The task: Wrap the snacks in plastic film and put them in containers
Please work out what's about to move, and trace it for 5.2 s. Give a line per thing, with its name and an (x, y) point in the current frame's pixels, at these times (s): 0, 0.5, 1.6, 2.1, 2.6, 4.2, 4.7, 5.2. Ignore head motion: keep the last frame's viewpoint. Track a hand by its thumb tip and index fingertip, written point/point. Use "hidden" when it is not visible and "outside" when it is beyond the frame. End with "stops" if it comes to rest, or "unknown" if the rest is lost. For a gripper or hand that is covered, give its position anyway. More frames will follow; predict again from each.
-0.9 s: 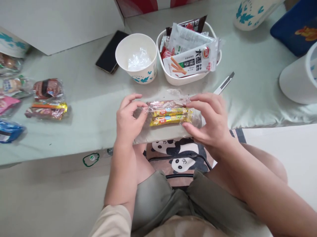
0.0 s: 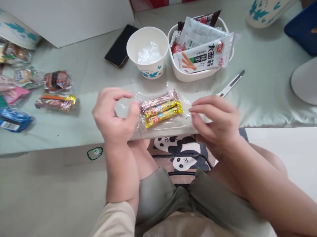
bunch of yellow and brown snack bars: (161, 110) (161, 112) (155, 113) (164, 107) outside hidden (207, 29) (206, 30)
sheet of clear plastic film: (161, 113) (162, 107) (156, 127) (158, 123) (170, 117) (169, 114) stops
left hand: (134, 101)/(133, 99) (152, 129)/(153, 134) (144, 100)/(149, 98) (135, 91)/(150, 98) (158, 106)/(154, 97) (161, 105)/(153, 94) (161, 105)/(154, 94) (162, 106)/(156, 91)
right hand: (192, 114)/(186, 117) (175, 104)/(166, 94) (164, 119)/(154, 100) (171, 115)/(169, 105) (223, 39)/outside unknown

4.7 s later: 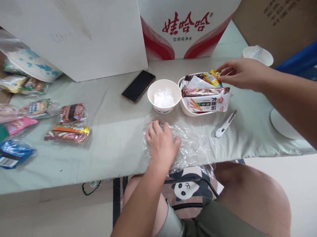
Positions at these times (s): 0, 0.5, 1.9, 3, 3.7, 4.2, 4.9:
sheet of clear plastic film: (181, 145) (182, 143) (186, 141) (189, 145) (191, 145) (184, 141) (185, 142)
left hand: (173, 136)/(166, 125) (174, 137)/(168, 123) (186, 188)/(194, 168) (162, 167)/(168, 169) (164, 156)/(160, 159) (160, 143)/(157, 147) (157, 150)/(154, 139)
right hand: (217, 80)/(216, 74) (201, 146)/(205, 115) (217, 120)/(214, 116) (216, 163)/(211, 161) (219, 138)/(221, 143) (215, 127)/(213, 130) (218, 125)/(223, 114)

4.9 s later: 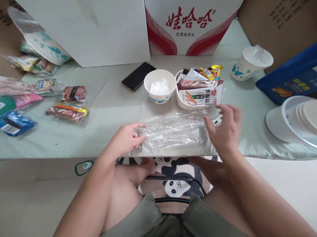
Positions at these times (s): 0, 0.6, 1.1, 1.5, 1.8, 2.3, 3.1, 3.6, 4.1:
sheet of clear plastic film: (174, 132) (169, 137) (176, 135) (175, 144) (180, 133) (175, 130) (174, 146) (175, 141) (174, 136)
left hand: (147, 136)/(146, 128) (153, 130)/(151, 112) (152, 137)/(159, 129) (158, 163)/(173, 145) (167, 140)/(170, 141) (162, 137)/(158, 146) (164, 139)/(163, 146) (159, 140)/(159, 131) (170, 154)/(171, 144)
right hand: (208, 118)/(214, 108) (177, 143)/(171, 134) (172, 163)/(161, 155) (185, 156)/(183, 156) (185, 145)/(190, 126) (189, 134)/(190, 120) (193, 143)/(187, 128) (192, 139)/(188, 125) (178, 153)/(172, 142)

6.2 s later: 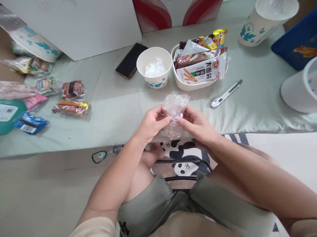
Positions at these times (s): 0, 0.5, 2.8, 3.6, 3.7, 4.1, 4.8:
sheet of clear plastic film: (175, 115) (178, 125) hidden hidden hidden hidden hidden
white tub of snack packets: (198, 65) (198, 65) (273, 48) (279, 31) (280, 29) (281, 31) (292, 11)
leaf-print paper cup with plastic film: (155, 67) (155, 67) hidden (221, 30) (221, 30) (221, 20) outside
leaf-print paper cup with plastic film: (267, 21) (267, 21) (267, 21) outside outside outside outside
left hand: (176, 118)/(169, 116) (170, 115)/(171, 118) unknown
right hand: (174, 118)/(175, 117) (183, 115)/(180, 117) (238, 76)/(230, 85) (231, 75)/(227, 81) (230, 74)/(227, 81) (232, 74)/(225, 81) (228, 67)/(234, 55)

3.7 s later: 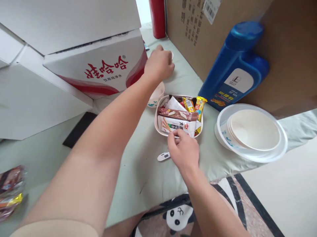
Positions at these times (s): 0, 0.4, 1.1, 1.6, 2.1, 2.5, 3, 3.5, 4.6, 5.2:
white tub of snack packets: (179, 117) (178, 119) (181, 103) (175, 97) (172, 78) (169, 66) (166, 71) stops
leaf-print paper cup with plastic film: (157, 95) (155, 89) (169, 64) (169, 64) (169, 64) hidden hidden hidden hidden hidden
leaf-print paper cup with plastic film: (167, 61) (165, 48) (165, 48) (165, 48) (165, 48) hidden hidden hidden hidden hidden
empty leaf-print paper cup: outside outside outside outside outside outside outside outside outside (70, 194)
clear plastic bowl: outside outside outside outside outside outside outside outside outside (73, 191)
left hand: (169, 70)/(170, 68) (152, 103)/(151, 95) (152, 107)/(150, 104) (153, 205)/(154, 207) (136, 214)/(136, 221) (139, 197)/(138, 204) (62, 183)/(72, 182) outside outside (8, 215)/(24, 194)
right hand: (171, 136)/(170, 141) (170, 136)/(169, 141) (164, 133)/(170, 116) (167, 120)/(182, 104) (169, 91)/(184, 84) (165, 81)/(176, 69) (112, 157)/(125, 160) outside outside (82, 201)/(70, 215)

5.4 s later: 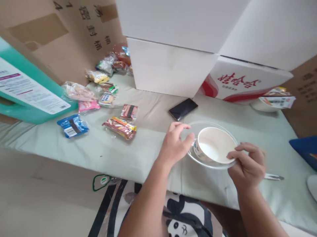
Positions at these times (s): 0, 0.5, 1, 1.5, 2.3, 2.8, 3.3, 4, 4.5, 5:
empty leaf-print paper cup: (214, 146) (248, 149) (239, 147) (271, 136) (205, 136) stops
clear plastic bowl: (211, 145) (234, 145) (234, 145) (226, 138) (243, 140) stops
film-wrapped pale snack pack: (78, 92) (78, 92) (78, 92) (78, 92) (78, 92) (78, 92) (87, 97) (129, 131) (169, 133) (276, 206)
pink snack packet: (89, 105) (89, 105) (89, 105) (89, 105) (89, 105) (89, 105) (89, 105) (120, 146) (136, 146) (166, 147)
wrapped green and brown snack: (110, 88) (110, 88) (110, 88) (110, 88) (110, 88) (110, 88) (118, 91) (129, 111) (141, 116) (170, 127)
wrapped brown snack with black stripe: (129, 112) (129, 112) (129, 112) (129, 112) (129, 112) (129, 112) (129, 112) (161, 145) (166, 140) (166, 140)
wrapped orange and brown snack bundle: (120, 128) (120, 128) (120, 128) (120, 128) (120, 128) (120, 128) (120, 128) (142, 162) (149, 161) (149, 161)
left hand: (192, 135)/(192, 131) (203, 137)/(204, 131) (174, 131)/(174, 127) (224, 166)/(230, 159) (131, 125)/(128, 122) (87, 129)/(86, 125) (91, 127)/(94, 123) (99, 118)/(95, 117) (122, 115)/(123, 116) (277, 234)/(282, 189)
right hand: (233, 153)/(225, 157) (269, 172)/(272, 159) (241, 157)/(237, 153) (259, 161)/(263, 162) (182, 161)/(177, 152) (86, 98)/(94, 87) (84, 107)/(89, 96) (122, 140)/(122, 124) (163, 143)/(167, 123) unknown

